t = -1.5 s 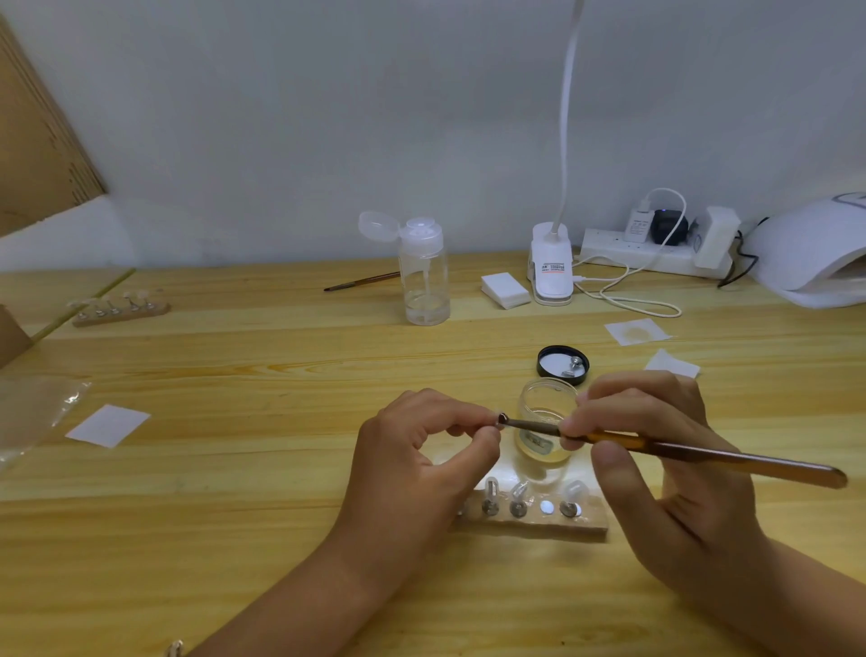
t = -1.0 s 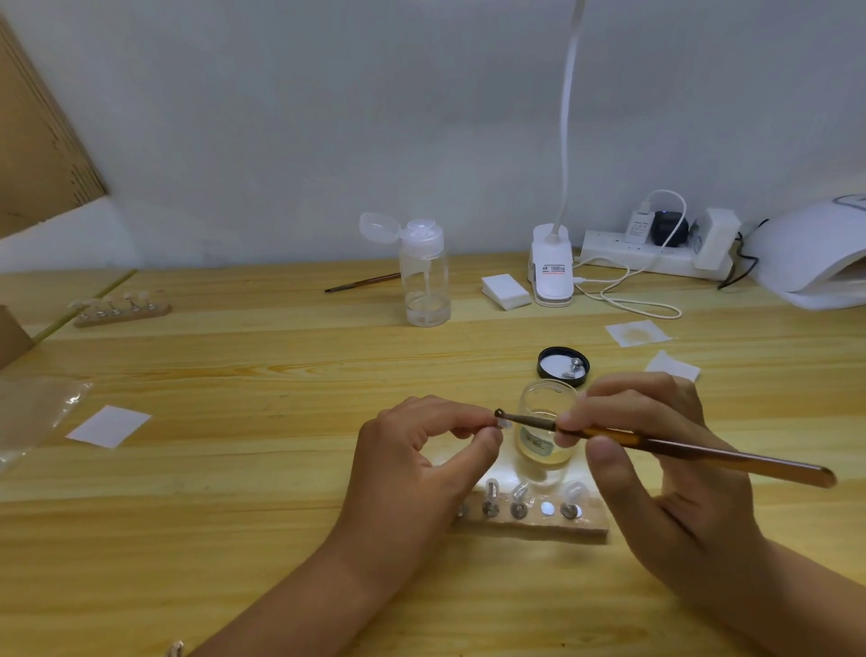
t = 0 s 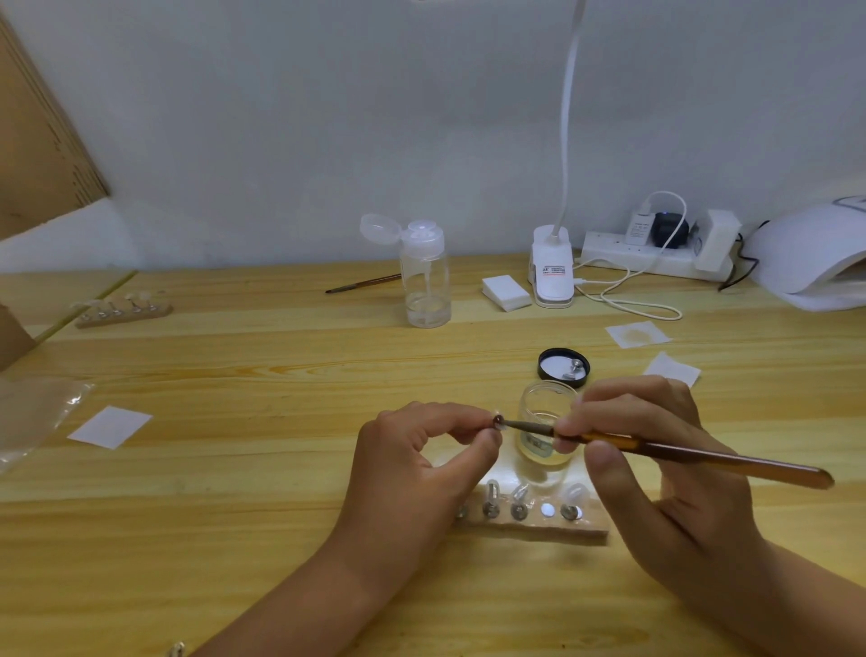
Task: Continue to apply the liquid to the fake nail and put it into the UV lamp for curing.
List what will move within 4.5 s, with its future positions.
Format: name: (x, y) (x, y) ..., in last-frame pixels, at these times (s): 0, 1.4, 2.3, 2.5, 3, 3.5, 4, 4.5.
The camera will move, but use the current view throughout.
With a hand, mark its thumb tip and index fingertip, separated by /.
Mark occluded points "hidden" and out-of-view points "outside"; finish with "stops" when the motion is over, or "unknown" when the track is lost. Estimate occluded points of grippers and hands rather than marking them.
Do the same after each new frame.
brown-handled nail brush: (666, 451) (674, 441) (687, 394) (693, 396) (709, 444) (691, 449) (688, 441) (690, 455)
clear fake nail on metal stand: (497, 421) (494, 415) (555, 496) (548, 479) (506, 417) stops
left hand: (497, 436)/(510, 429) (501, 428)/(508, 421) (562, 511)/(563, 501) (558, 493)/(555, 486) (502, 433)/(513, 429) stops
right hand: (590, 424)/(564, 421) (609, 417)/(572, 423) (631, 385)/(602, 384) (634, 385)/(604, 386) (648, 411)/(606, 407) (612, 428)/(585, 417) (613, 423)/(582, 416) (609, 434)/(579, 428)

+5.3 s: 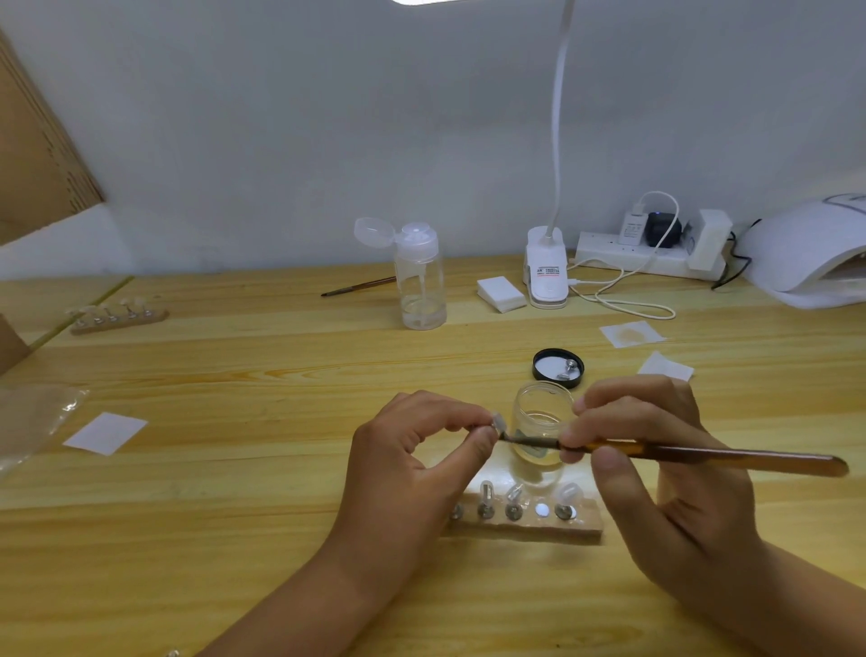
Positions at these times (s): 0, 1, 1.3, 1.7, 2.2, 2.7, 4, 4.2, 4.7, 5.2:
brown-handled nail brush: (674, 454) (679, 435) (690, 441) (689, 389) (678, 393) (673, 394) (670, 389) (669, 387) (673, 377) (640, 377)
clear fake nail on metal stand: (498, 423) (492, 414) (491, 412) (557, 486) (551, 494) (546, 497) hidden hidden (521, 510) (521, 510)
clear fake nail on metal stand: (567, 500) (567, 500) (567, 500) (567, 500) (567, 500) (567, 500) (543, 492) (539, 491) (459, 402) (453, 403)
left hand: (493, 436)/(504, 425) (495, 432)/(503, 421) (496, 432)/(503, 418) (570, 503)/(562, 488) (564, 509)/(560, 477) (562, 518)/(554, 496) (566, 503)/(556, 517) (538, 469)/(535, 483) (474, 412)/(474, 412) (467, 404)/(470, 402)
right hand: (593, 432)/(566, 431) (615, 410)/(576, 413) (622, 415)/(582, 412) (628, 377)/(602, 376) (623, 378)/(594, 391) (617, 382)/(594, 386) (615, 378)/(587, 384) (618, 377)/(588, 384) (622, 376)/(597, 380) (604, 381)/(579, 391)

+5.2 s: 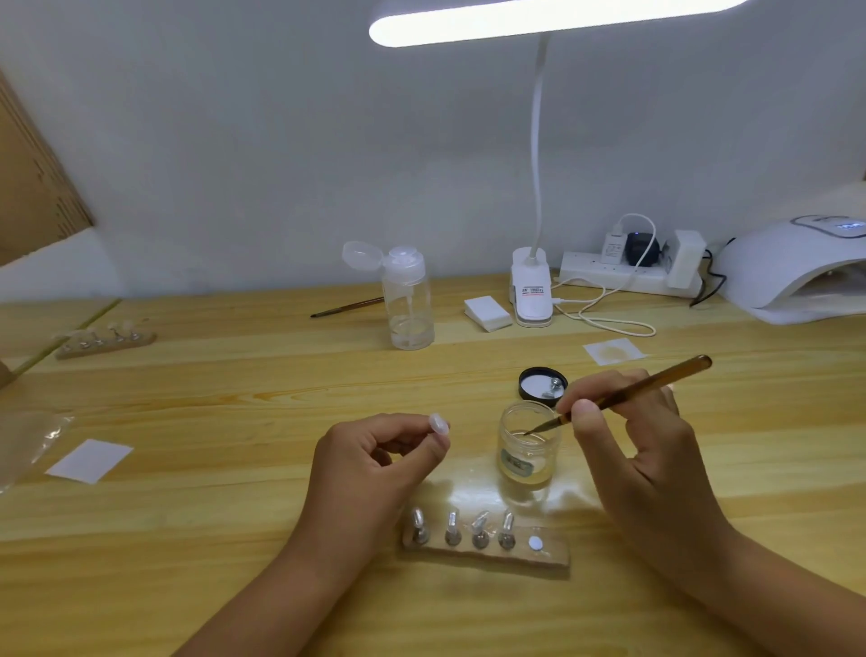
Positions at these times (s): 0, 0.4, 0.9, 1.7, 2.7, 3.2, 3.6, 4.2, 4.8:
brown-handled nail brush: (617, 397) (595, 400) (597, 399) (593, 398) (601, 463) (590, 463) stops
clear fake nail on metal stand: (438, 425) (439, 424) (443, 425) (447, 426) (458, 433) stops
left hand: (453, 426)/(456, 424) (447, 424)/(454, 420) (443, 435)/(451, 420) (443, 438)/(456, 423) (458, 440)/(468, 426) stops
right hand: (584, 401)/(560, 411) (566, 406)/(544, 415) (569, 404)/(547, 412) (564, 406)/(543, 416) (549, 446)/(522, 423) (542, 449)/(516, 429) stops

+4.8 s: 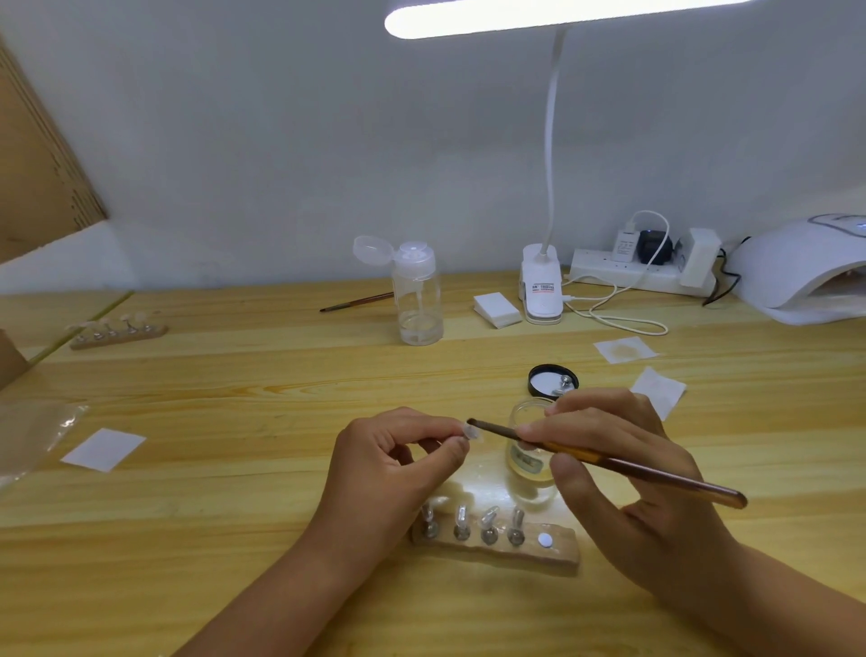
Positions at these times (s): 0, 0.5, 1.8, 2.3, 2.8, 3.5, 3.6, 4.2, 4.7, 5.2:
brown-handled nail brush: (606, 462) (603, 458) (620, 455) (611, 445) (613, 445) (605, 463) (602, 464) (598, 468) (620, 467) (624, 463)

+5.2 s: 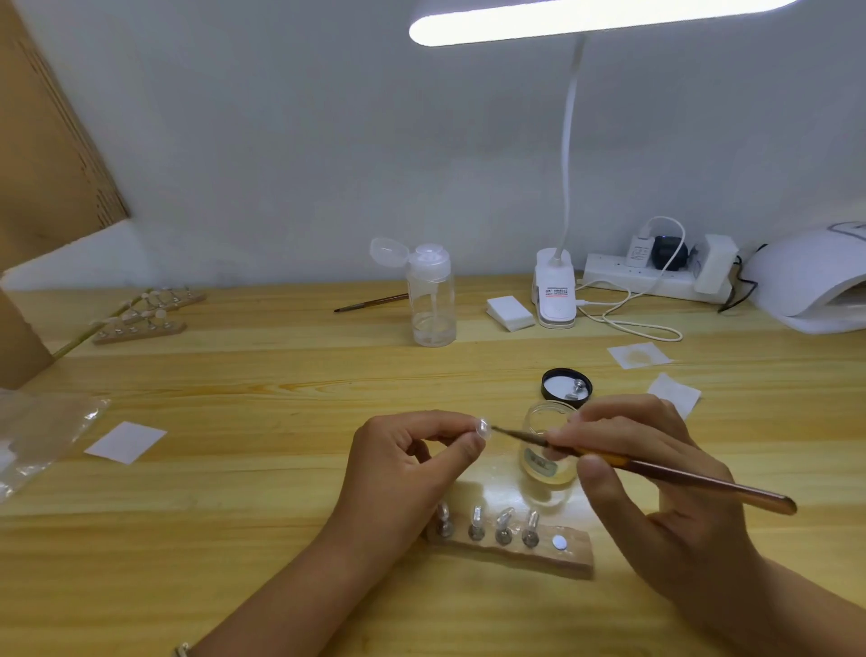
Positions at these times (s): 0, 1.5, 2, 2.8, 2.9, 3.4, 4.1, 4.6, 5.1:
brown-handled nail brush: (643, 467) (642, 458) (634, 476) (620, 465) (619, 471) (636, 470) (622, 467) (643, 452) (621, 452)
right hand: (580, 448)/(556, 431) (580, 443)/(555, 426) (570, 451)/(547, 439) (573, 442)/(542, 423) (565, 453)/(540, 435) (576, 458)/(548, 451) (565, 450)/(541, 434) (586, 441)/(554, 432) (572, 441)/(543, 420)

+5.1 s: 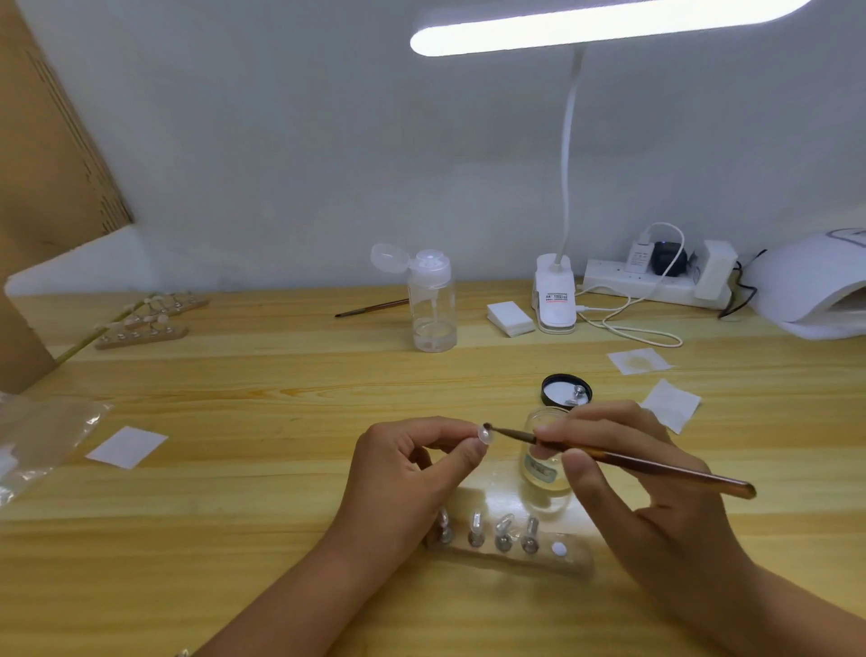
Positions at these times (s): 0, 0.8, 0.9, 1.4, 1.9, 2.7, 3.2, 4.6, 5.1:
brown-handled nail brush: (620, 459) (639, 466) (614, 481) (631, 470) (638, 464) (634, 459) (605, 427) (568, 431) (568, 431)
clear fake nail on metal stand: (484, 435) (478, 426) (478, 427) (483, 427) (481, 427) (467, 416) (463, 417) (457, 413) (482, 421)
left hand: (488, 437)/(492, 423) (481, 424)/(494, 437) (477, 427)/(495, 439) (473, 428)/(496, 435) (474, 428)/(499, 434) (468, 417)/(483, 430) (462, 414)/(473, 424) (457, 412)/(468, 427) (481, 425)/(487, 429)
right hand: (570, 448)/(542, 426) (579, 451)/(549, 431) (562, 460)/(536, 436) (574, 456)/(547, 440) (580, 451)/(551, 436) (580, 443)/(551, 423) (589, 416)/(569, 387) (663, 387)/(679, 301) (599, 417)/(585, 346)

